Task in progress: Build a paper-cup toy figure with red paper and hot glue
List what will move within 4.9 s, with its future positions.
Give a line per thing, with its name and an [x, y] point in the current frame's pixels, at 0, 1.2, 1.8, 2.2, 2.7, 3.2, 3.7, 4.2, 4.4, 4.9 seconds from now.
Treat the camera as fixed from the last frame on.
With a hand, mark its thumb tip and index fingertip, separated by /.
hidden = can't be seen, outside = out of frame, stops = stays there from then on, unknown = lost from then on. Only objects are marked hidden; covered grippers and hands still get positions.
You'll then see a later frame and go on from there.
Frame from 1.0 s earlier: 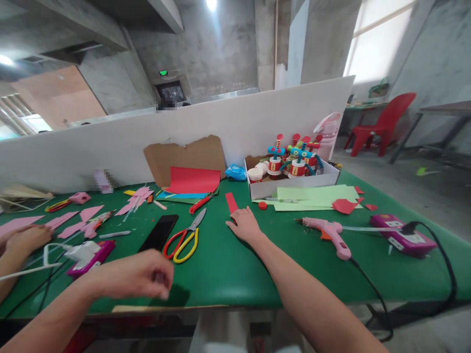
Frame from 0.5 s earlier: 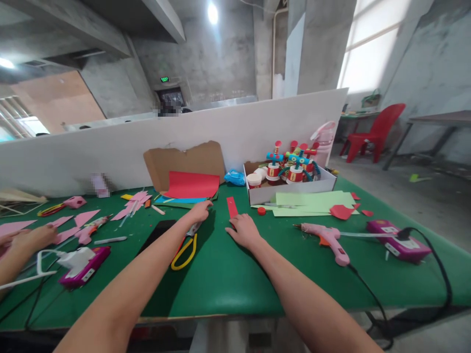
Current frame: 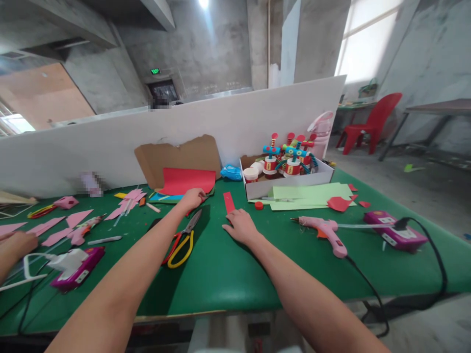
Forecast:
red paper strip: [229, 204] [230, 208] [234, 202] [236, 206] [236, 206] [233, 199] [226, 190] stops
left hand: [199, 201]/[207, 198] [216, 200]/[225, 200] [207, 203]/[219, 199] [207, 206]/[219, 202] [207, 223]/[224, 215] [231, 213]/[234, 215] [233, 213]/[245, 213] [240, 210]/[248, 208] [232, 207]/[240, 209] [224, 219]/[242, 213]
right hand: [223, 226]/[226, 219] [223, 227]/[225, 220] [231, 219]/[233, 218] [242, 197]/[240, 198] [257, 189]/[252, 193] [258, 190]/[253, 196] [263, 189]/[257, 193] [261, 190]/[255, 194] stops

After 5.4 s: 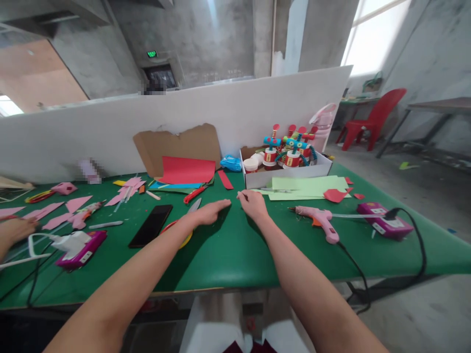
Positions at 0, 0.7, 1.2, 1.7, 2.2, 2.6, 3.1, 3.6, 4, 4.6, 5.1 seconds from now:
left hand: [211, 213]/[231, 204] [199, 236]/[222, 219] [235, 225]/[230, 209] [232, 207]/[234, 200] [213, 181]/[217, 177] [211, 178]/[216, 177] [211, 187]/[221, 186] [216, 193]/[220, 188] [225, 217]/[235, 207] [219, 182]/[227, 174] [223, 189]/[237, 187]
right hand: [239, 192]/[237, 200] [240, 192]/[238, 200] [240, 193]/[237, 200] [239, 194]/[237, 202] [228, 199]/[230, 207] [227, 200]/[228, 207] [230, 198]/[231, 206] [249, 185]/[244, 191] [250, 183]/[244, 189] [252, 181]/[246, 186] [257, 179]/[250, 184]

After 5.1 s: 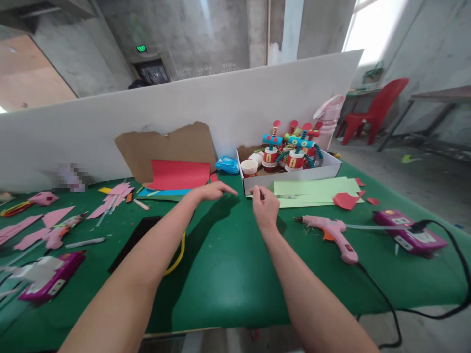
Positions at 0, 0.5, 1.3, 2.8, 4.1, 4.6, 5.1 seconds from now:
left hand: [219, 195]/[235, 192] [222, 209]/[242, 204] [241, 224]/[247, 212] [240, 255]/[235, 226] [273, 220]/[285, 214] [268, 220]/[284, 213] [239, 221]/[247, 216]
right hand: [257, 187]/[249, 192] [258, 186]/[250, 192] [260, 187]/[252, 192] [252, 190]/[246, 196] [219, 210]/[225, 225] [217, 212]/[222, 226] [234, 201]/[231, 210]

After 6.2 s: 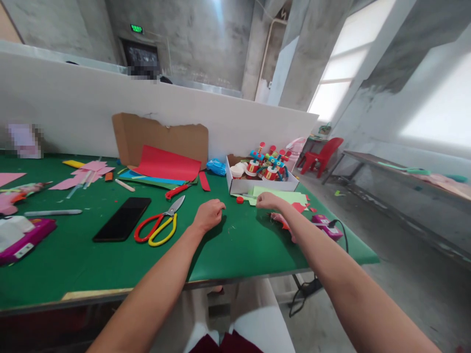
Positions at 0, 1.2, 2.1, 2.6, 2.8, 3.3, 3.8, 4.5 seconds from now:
left hand: [218, 209]/[225, 210] [214, 203]/[221, 205] [211, 201]/[217, 201] [213, 202]/[219, 202] [212, 202]/[218, 202] [210, 201]/[217, 203] [213, 202]/[219, 203] [209, 202]/[215, 204]
right hand: [260, 208]/[259, 210] [241, 241]/[235, 238] [246, 261]/[240, 239] [336, 335]/[308, 323] [279, 263]/[258, 243] [224, 242]/[228, 222] [309, 299]/[304, 307] [241, 258]/[242, 236]

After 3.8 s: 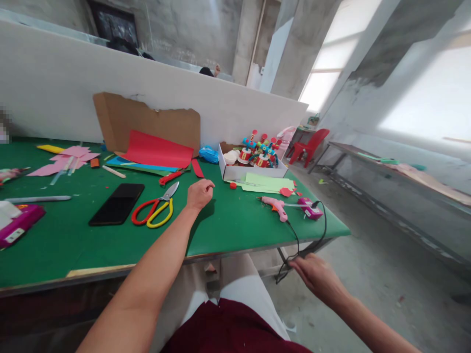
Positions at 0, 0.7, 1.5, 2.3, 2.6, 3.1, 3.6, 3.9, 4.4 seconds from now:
red utility knife: [172, 176] [172, 176] [172, 176] [172, 176] [172, 176] [172, 176] [179, 173] [191, 172] [194, 179]
left hand: [208, 187]/[214, 188] [205, 187]/[211, 189] [205, 184]/[211, 180] [214, 188]/[220, 184] [182, 196]/[183, 190] [169, 206]/[183, 197] [170, 176]/[177, 169] [182, 179]/[187, 175] [193, 185]/[193, 178]
right hand: [294, 264]/[290, 270] [236, 235]/[236, 217] [206, 223]/[208, 203] [275, 248]/[261, 231] [226, 184]/[218, 169] [212, 189]/[205, 188] stops

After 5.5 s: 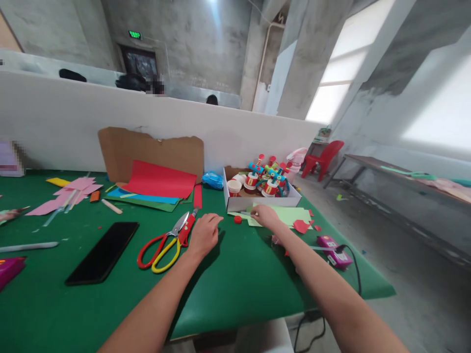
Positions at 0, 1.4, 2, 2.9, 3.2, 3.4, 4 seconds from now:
gray pen: [249, 214] [242, 234] [242, 234] [242, 230] [240, 232] [238, 233] [231, 234]
light green paper strip: [286, 213] [265, 214] [263, 216] [265, 217] [263, 211] [261, 212] [251, 209]
left hand: [214, 226]/[224, 219] [211, 228]/[219, 229] [211, 229]/[219, 230] [237, 242]/[244, 238] [232, 241]/[235, 245] [224, 235]/[230, 239] [220, 230]/[222, 228]
right hand: [255, 215]/[253, 216] [270, 222]/[260, 218] [270, 219]/[267, 216] [271, 212]/[268, 212] [274, 208]/[273, 210] [272, 210]/[271, 212] [263, 208]/[265, 210]

